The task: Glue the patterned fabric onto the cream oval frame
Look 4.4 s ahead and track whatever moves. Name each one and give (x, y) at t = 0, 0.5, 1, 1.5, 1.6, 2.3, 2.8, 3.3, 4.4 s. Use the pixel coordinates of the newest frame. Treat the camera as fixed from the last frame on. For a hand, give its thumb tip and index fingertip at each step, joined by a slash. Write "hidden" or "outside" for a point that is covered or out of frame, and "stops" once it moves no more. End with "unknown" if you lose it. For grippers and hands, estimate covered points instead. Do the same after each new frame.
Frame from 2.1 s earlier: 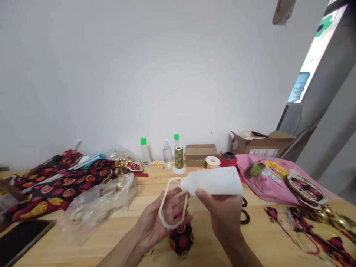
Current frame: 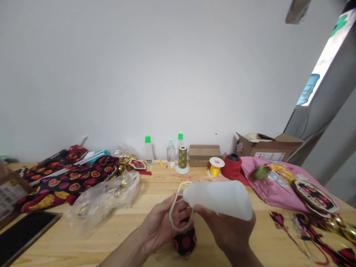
white plastic glue bottle: (218, 198) (217, 199) (214, 203) (217, 197) (213, 202) (207, 210) (238, 183) (228, 186) (220, 196)
cream oval frame: (182, 206) (183, 205) (182, 204) (183, 205) (183, 205) (182, 203) (178, 200) (173, 198) (172, 197)
left hand: (178, 194)/(188, 192) (177, 194)/(187, 193) (177, 192)/(187, 191) (178, 192)/(188, 192) (178, 192)/(188, 192) (178, 192)/(190, 189) (172, 189)/(186, 185) (168, 187)/(184, 182) (167, 186)/(184, 184)
right hand: (196, 201)/(207, 195) (193, 203)/(205, 195) (192, 204)/(202, 190) (193, 204)/(204, 192) (191, 208)/(201, 192) (186, 220)/(193, 198) (214, 186)/(224, 185) (208, 190)/(216, 189) (199, 201)/(209, 187)

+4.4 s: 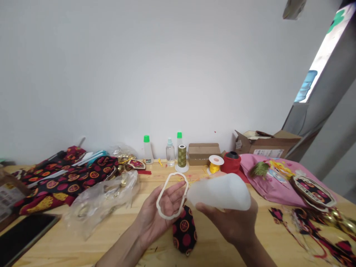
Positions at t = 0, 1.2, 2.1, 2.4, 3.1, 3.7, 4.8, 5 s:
white plastic glue bottle: (220, 193) (215, 195) (213, 196) (212, 197) (218, 190) (212, 193) (206, 203) (204, 204)
right hand: (199, 199)/(208, 184) (195, 208)/(204, 186) (190, 209)/(201, 195) (188, 209)/(200, 192) (197, 196)/(211, 186) (193, 202)/(206, 188) (184, 215)/(194, 195) (181, 217)/(192, 194)

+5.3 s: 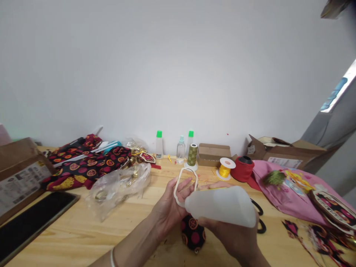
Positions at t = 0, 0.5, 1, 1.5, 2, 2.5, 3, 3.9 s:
white plastic glue bottle: (221, 205) (223, 205) (224, 206) (223, 206) (224, 203) (223, 204) (257, 187) (236, 182)
cream oval frame: (186, 188) (187, 189) (185, 187) (187, 189) (191, 192) (192, 194) (194, 198) (182, 187)
left hand: (179, 176)/(192, 177) (180, 178)/(193, 179) (178, 176)/(192, 177) (180, 177)/(193, 179) (184, 180)/(196, 181) (185, 181)/(198, 184) (190, 184)/(201, 184) (179, 178)/(188, 172)
right hand: (198, 215)/(209, 193) (198, 216)/(209, 192) (199, 218)/(210, 194) (197, 218)/(208, 193) (201, 208)/(210, 191) (202, 213)/(210, 194) (231, 184)/(245, 182) (244, 173)/(233, 165)

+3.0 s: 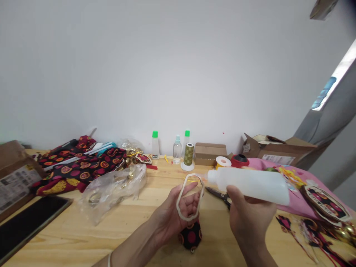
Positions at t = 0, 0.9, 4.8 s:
white plastic glue bottle: (250, 185) (232, 180) (239, 175)
cream oval frame: (190, 197) (178, 187) (193, 220)
left hand: (185, 184)/(197, 183) (174, 179)/(184, 171) (169, 231)/(178, 212)
right hand: (224, 182)/(239, 180) (238, 171)/(227, 164) (192, 217)/(197, 191)

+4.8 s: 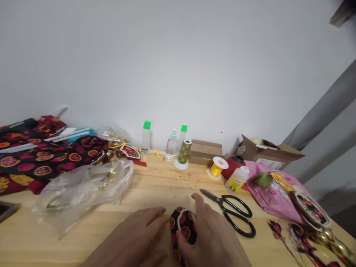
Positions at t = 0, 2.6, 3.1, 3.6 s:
cream oval frame: (189, 231) (182, 234) (185, 232) (187, 226)
black patterned fabric oval piece: (184, 234) (184, 234) (185, 232) (188, 227)
right hand: (188, 228)/(194, 195) (180, 231)/(186, 204) (183, 220)/(187, 195) (185, 208)/(190, 186)

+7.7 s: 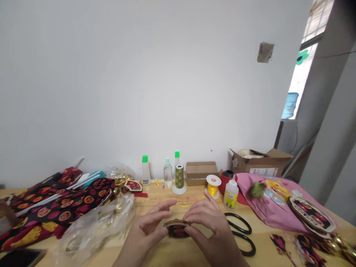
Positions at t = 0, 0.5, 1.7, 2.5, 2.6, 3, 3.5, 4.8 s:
cream oval frame: (177, 228) (177, 235) (178, 233) (177, 236) (177, 236) (178, 233) (178, 238) (181, 226)
black patterned fabric oval piece: (177, 230) (177, 236) (178, 235) (177, 238) (177, 237) (178, 234) (179, 240) (180, 226)
left hand: (168, 227)/(172, 215) (172, 225)/(174, 216) (174, 227)/(177, 218) (175, 231)/(177, 221) (176, 231)/(177, 220) (174, 231)/(179, 222) (174, 228)/(177, 214) (172, 247)/(178, 215)
right hand: (186, 227)/(184, 227) (186, 228)/(183, 230) (183, 225)/(180, 224) (182, 225)/(177, 229) (183, 224)/(178, 227) (185, 222)/(180, 224) (185, 218)/(180, 218) (189, 260)/(184, 201)

